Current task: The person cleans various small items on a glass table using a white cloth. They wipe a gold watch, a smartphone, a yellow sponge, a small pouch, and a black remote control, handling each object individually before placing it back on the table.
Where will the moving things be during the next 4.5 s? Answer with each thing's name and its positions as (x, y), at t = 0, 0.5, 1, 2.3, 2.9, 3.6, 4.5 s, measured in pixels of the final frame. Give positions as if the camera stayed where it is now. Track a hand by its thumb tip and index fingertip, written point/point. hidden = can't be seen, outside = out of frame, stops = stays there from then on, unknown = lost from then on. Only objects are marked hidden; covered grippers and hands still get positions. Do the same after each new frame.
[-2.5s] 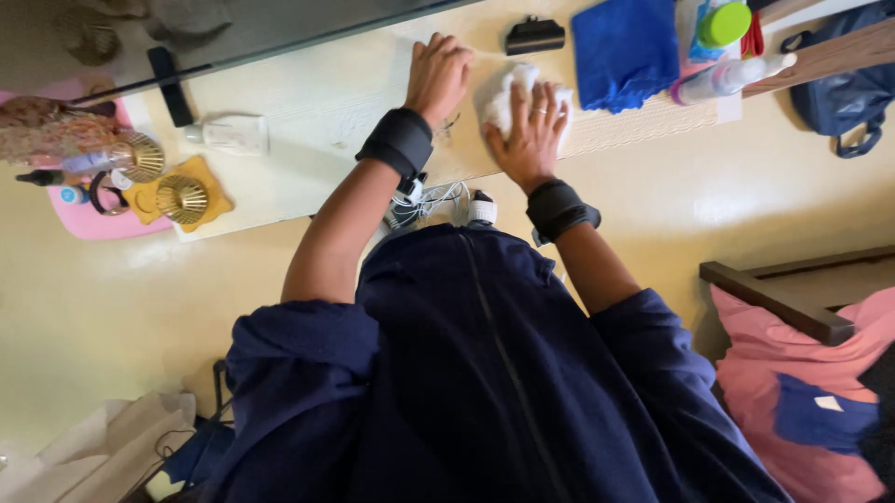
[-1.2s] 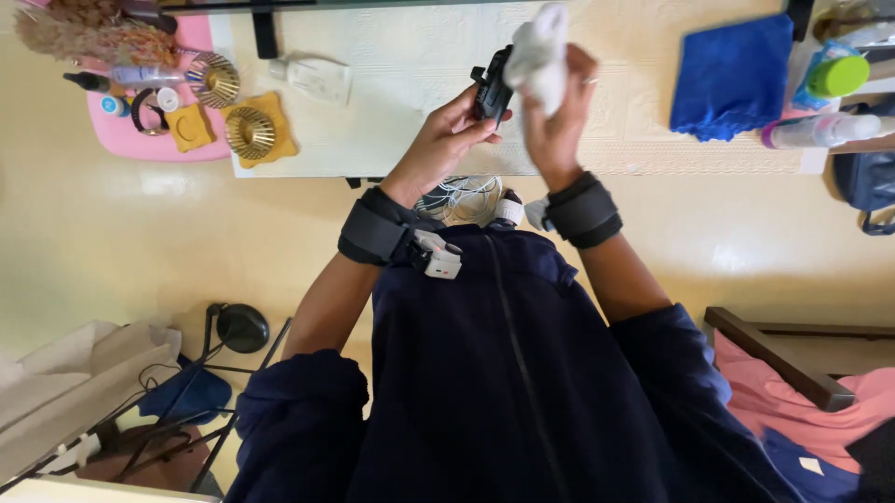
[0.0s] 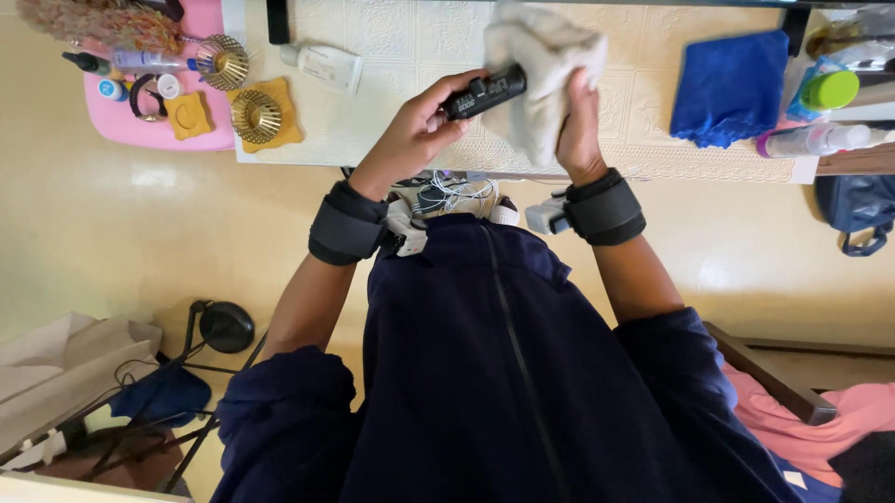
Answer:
white cleaning cloth: (543, 73) (522, 114) (547, 118) (598, 119) (615, 112) (567, 109) (592, 96)
small black power bank: (484, 92) (473, 96) (485, 109) (552, 132) (560, 140) (526, 126) (511, 123)
left hand: (468, 130)/(482, 73) (451, 111)/(458, 60) (468, 85)/(475, 51) (538, 102)/(543, 64) (524, 111)/(555, 68) (493, 97)/(508, 79) (476, 88)/(484, 77)
right hand: (583, 73)/(556, 50) (514, 138)/(531, 100) (553, 118)/(557, 96) (571, 121)/(595, 83) (598, 148)/(602, 75) (546, 121)/(548, 92) (580, 110)/(579, 74)

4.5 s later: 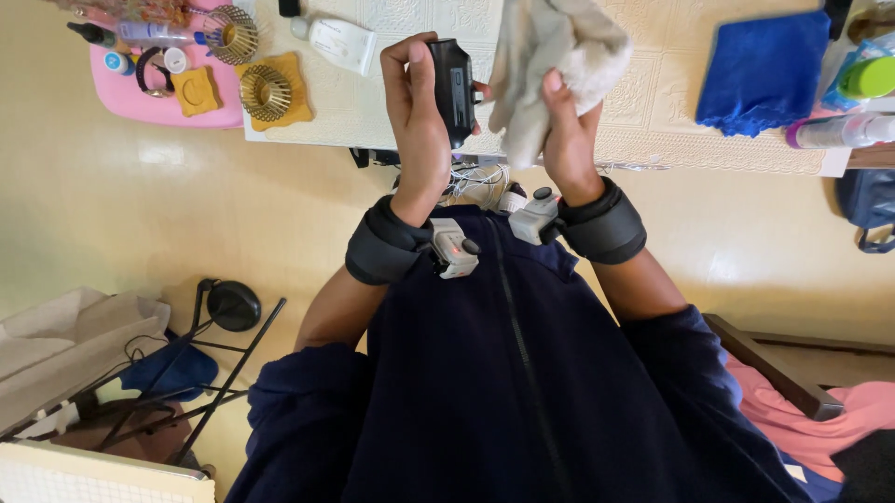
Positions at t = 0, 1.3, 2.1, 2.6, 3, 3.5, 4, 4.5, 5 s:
white cleaning cloth: (557, 63) (558, 77) (453, 97) (564, 54) (609, 38) (575, 81) (591, 60) (615, 84) (643, 71)
small black power bank: (452, 92) (479, 140) (501, 84) (515, 48) (519, 60) (509, 57) (505, 66) (520, 123) (547, 150)
left hand: (420, 55)/(435, 43) (462, 58)/(522, 116) (407, 43)/(456, 32) (488, 81)/(472, 45) (497, 91)/(475, 43) (509, 98)/(475, 51) (500, 93)/(499, 57) (509, 144)/(515, 59) (541, 177)/(547, 119)
right hand: (541, 79)/(546, 39) (523, 83)/(543, 51) (433, 161)/(436, 89) (565, 26)/(557, 6) (590, 17)/(592, 8) (550, 103)/(554, 66) (572, 72)/(582, 33) (625, 112)/(603, 56) (658, 106)/(646, 56)

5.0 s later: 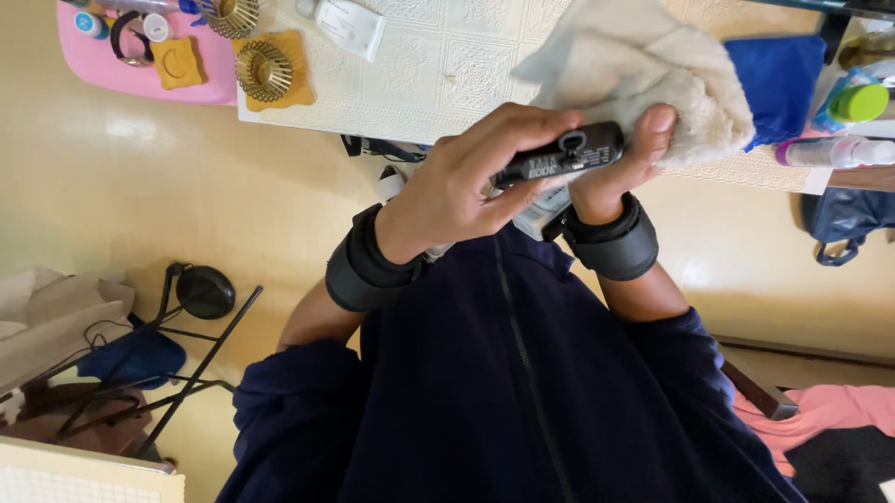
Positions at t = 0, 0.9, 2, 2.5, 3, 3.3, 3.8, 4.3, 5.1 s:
white cleaning cloth: (646, 81) (549, 115) (546, 111) (530, 102) (486, 84) (484, 115) (472, 113) (478, 113) (509, 108)
small black power bank: (559, 155) (468, 110) (444, 68) (460, 69) (399, 87) (255, 61) (222, 11) outside outside
left hand: (550, 182)/(563, 124) (495, 139)/(486, 79) (455, 95)/(425, 55) (471, 96)/(433, 72) (399, 98)/(400, 84) (281, 68)/(254, 50) (250, 16)/(213, 14) (294, 10)/outside (412, 62)/(418, 44)
right hand: (660, 116)/(648, 67) (533, 138)/(565, 80) (559, 93)/(557, 71) (515, 121)/(556, 45) (486, 73)/(493, 46) (446, 148)/(444, 99) (443, 151)/(440, 107) (438, 146)/(441, 103) (478, 141)/(478, 87)

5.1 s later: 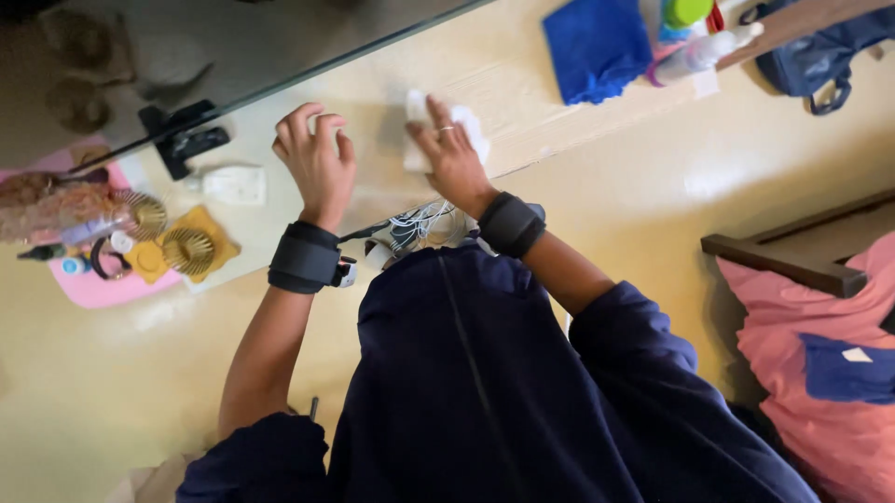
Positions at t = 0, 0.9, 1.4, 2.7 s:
white cleaning cloth: (442, 133) (573, 107) (549, 103) (373, 261)
left hand: (341, 136)/(339, 121) (571, 45)/(550, 19) (430, 134)/(410, 122) (335, 294)/(324, 275)
right hand: (430, 172)/(408, 129) (512, 175)/(527, 101) (517, 139)/(527, 96) (377, 168)/(366, 184)

